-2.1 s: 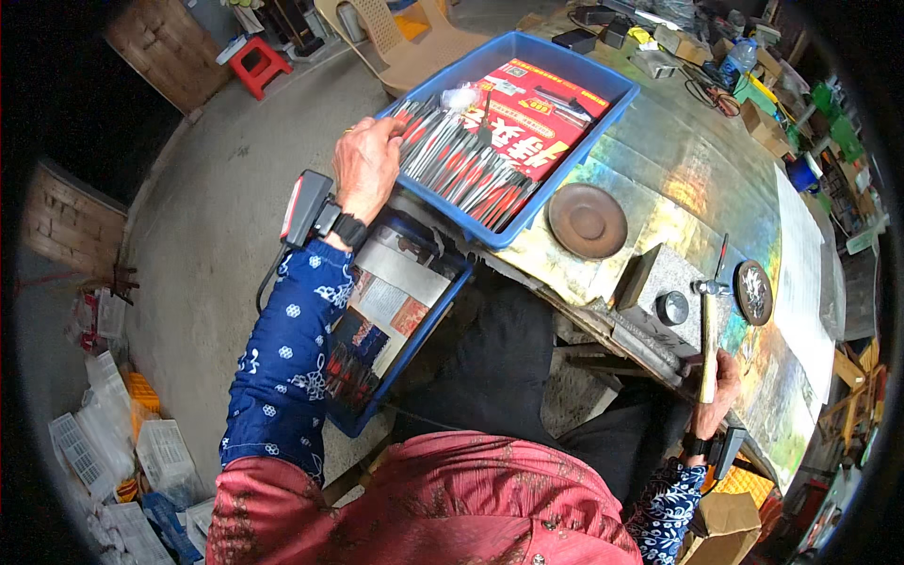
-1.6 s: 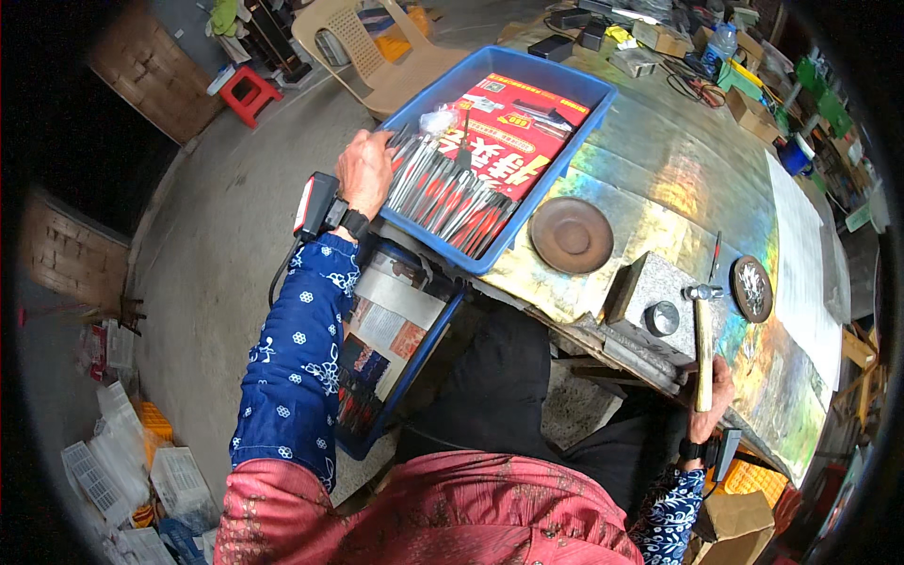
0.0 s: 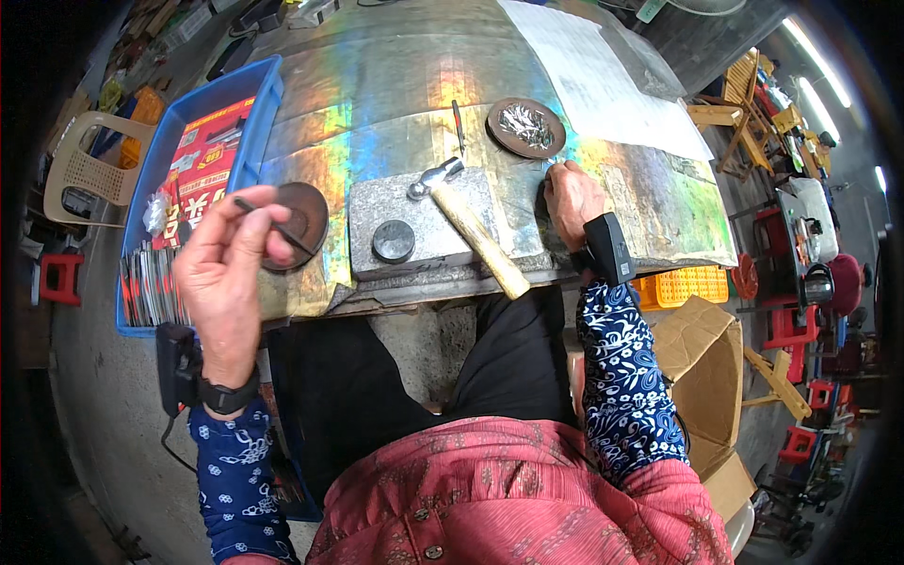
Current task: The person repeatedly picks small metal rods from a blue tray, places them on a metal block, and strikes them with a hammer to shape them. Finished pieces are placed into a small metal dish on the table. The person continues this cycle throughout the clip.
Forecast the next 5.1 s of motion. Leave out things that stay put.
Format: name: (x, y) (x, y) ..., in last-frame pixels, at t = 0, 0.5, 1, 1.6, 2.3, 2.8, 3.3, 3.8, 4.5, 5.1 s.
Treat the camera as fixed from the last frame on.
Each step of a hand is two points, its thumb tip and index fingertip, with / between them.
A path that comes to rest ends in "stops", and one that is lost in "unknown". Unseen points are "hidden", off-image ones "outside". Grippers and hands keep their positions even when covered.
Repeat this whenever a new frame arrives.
ball-peen hammer with wooden handle: (468, 222) (468, 222) (468, 222) (468, 222) (468, 222) (468, 222) (468, 222) (472, 194) (473, 193) (524, 157)
thin red and steel rod: (275, 227) (349, 209) (389, 208) (366, 225) (356, 243) (360, 252) (363, 218) (376, 180) (402, 182) (424, 186)
tiny metal blade piece: hidden hidden hidden (430, 249) (411, 283) (424, 275) (422, 244) hidden hidden hidden
left hand: (258, 210)/(267, 188) (356, 215)/(362, 194) (387, 222)/(382, 210) (377, 228)/(386, 221) (360, 246)/(368, 231) (374, 258)/(381, 242) (380, 221)/(386, 214) (393, 192)/(395, 183) (410, 197)/(407, 193) (420, 203)/(415, 192)
right hand: (549, 186)/(554, 183) (544, 184)/(555, 179) (543, 192)/(543, 189) (454, 253)/(447, 248) (435, 279)/(427, 262) (437, 281)/(441, 274) (434, 251)/(440, 244) (501, 239)/(506, 204) (502, 241)/(504, 200) (569, 219)/(575, 184)

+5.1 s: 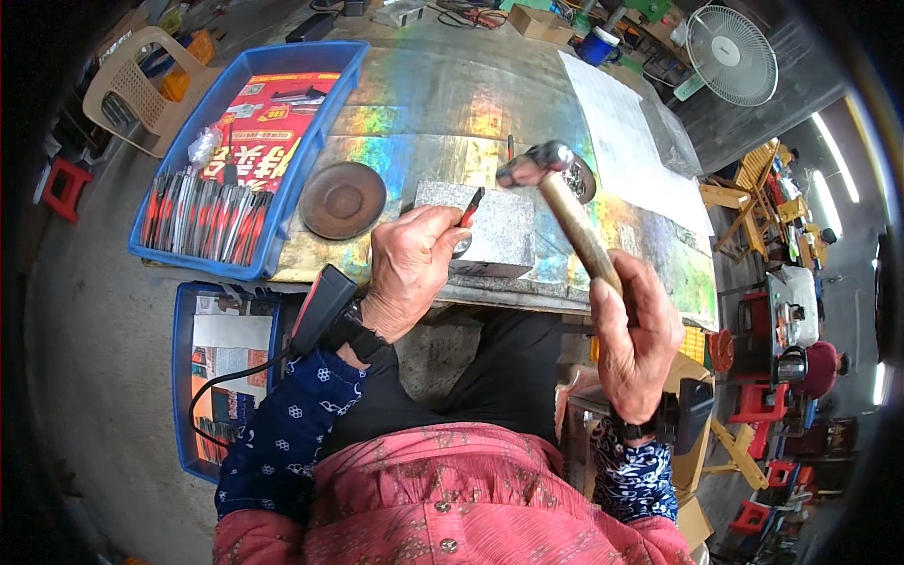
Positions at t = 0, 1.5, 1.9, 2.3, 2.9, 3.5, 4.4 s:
ball-peen hammer with wooden handle: (576, 226) (574, 226) (537, 241) (522, 239) (507, 233) (512, 240) (512, 240)
thin red and steel rod: (468, 215) (470, 213) (365, 180) (361, 198) (342, 208) stops
left hand: (460, 230)/(459, 218) (461, 223)/(461, 212) (356, 200)/(351, 189) (340, 215)/(339, 215) (191, 189)/(195, 166) (186, 194)/(196, 172) (172, 208)/(164, 199)
right hand: (595, 287)/(609, 258) (597, 280)/(600, 245) (559, 279)/(570, 253) (541, 276)/(547, 243) (525, 274)/(535, 244) (520, 278)/(535, 244) (579, 243)/(581, 236)

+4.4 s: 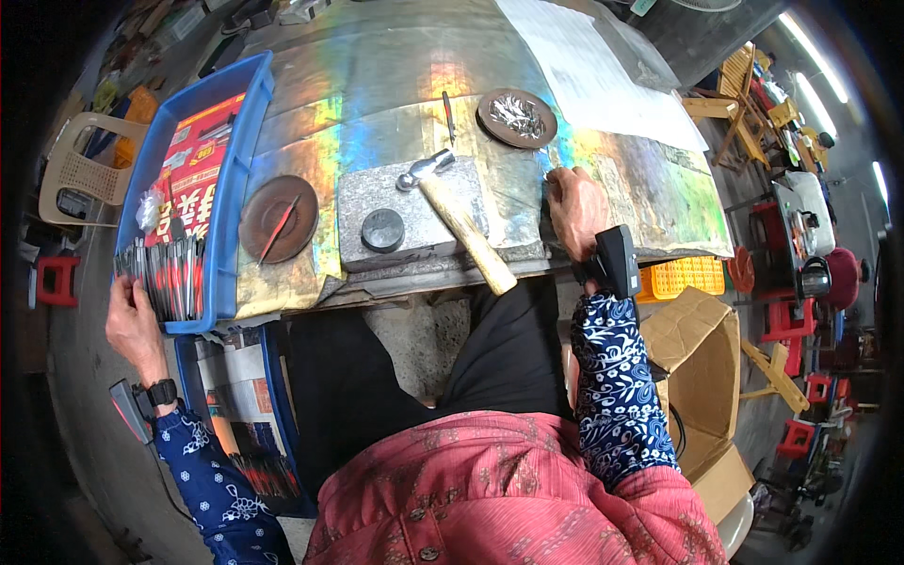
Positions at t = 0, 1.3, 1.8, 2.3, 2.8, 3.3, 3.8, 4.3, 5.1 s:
thin red and steel rod: hidden (348, 211) (356, 212) (333, 205) (322, 215) (348, 240) (347, 253) (347, 271) (346, 195)
tiny metal blade piece: hidden hidden hidden hidden (554, 175) (416, 280) (413, 304) (411, 300) hidden
left hand: (136, 280)/(128, 274) (359, 227)/(352, 218) (360, 229)/(354, 216) (346, 226)/(340, 214) (341, 227)/(342, 216) (360, 251)/(375, 234) (361, 267)/(374, 246) (363, 280)/(372, 263) (367, 209)/(370, 199)
right hand: (553, 189)/(553, 180) (552, 190)/(556, 188) (557, 188)/(554, 173) (557, 189)/(551, 178) (559, 182)/(558, 169) (446, 283)/(432, 271) (435, 298)/(433, 286) (420, 302)/(424, 297) (482, 261)/(487, 223)

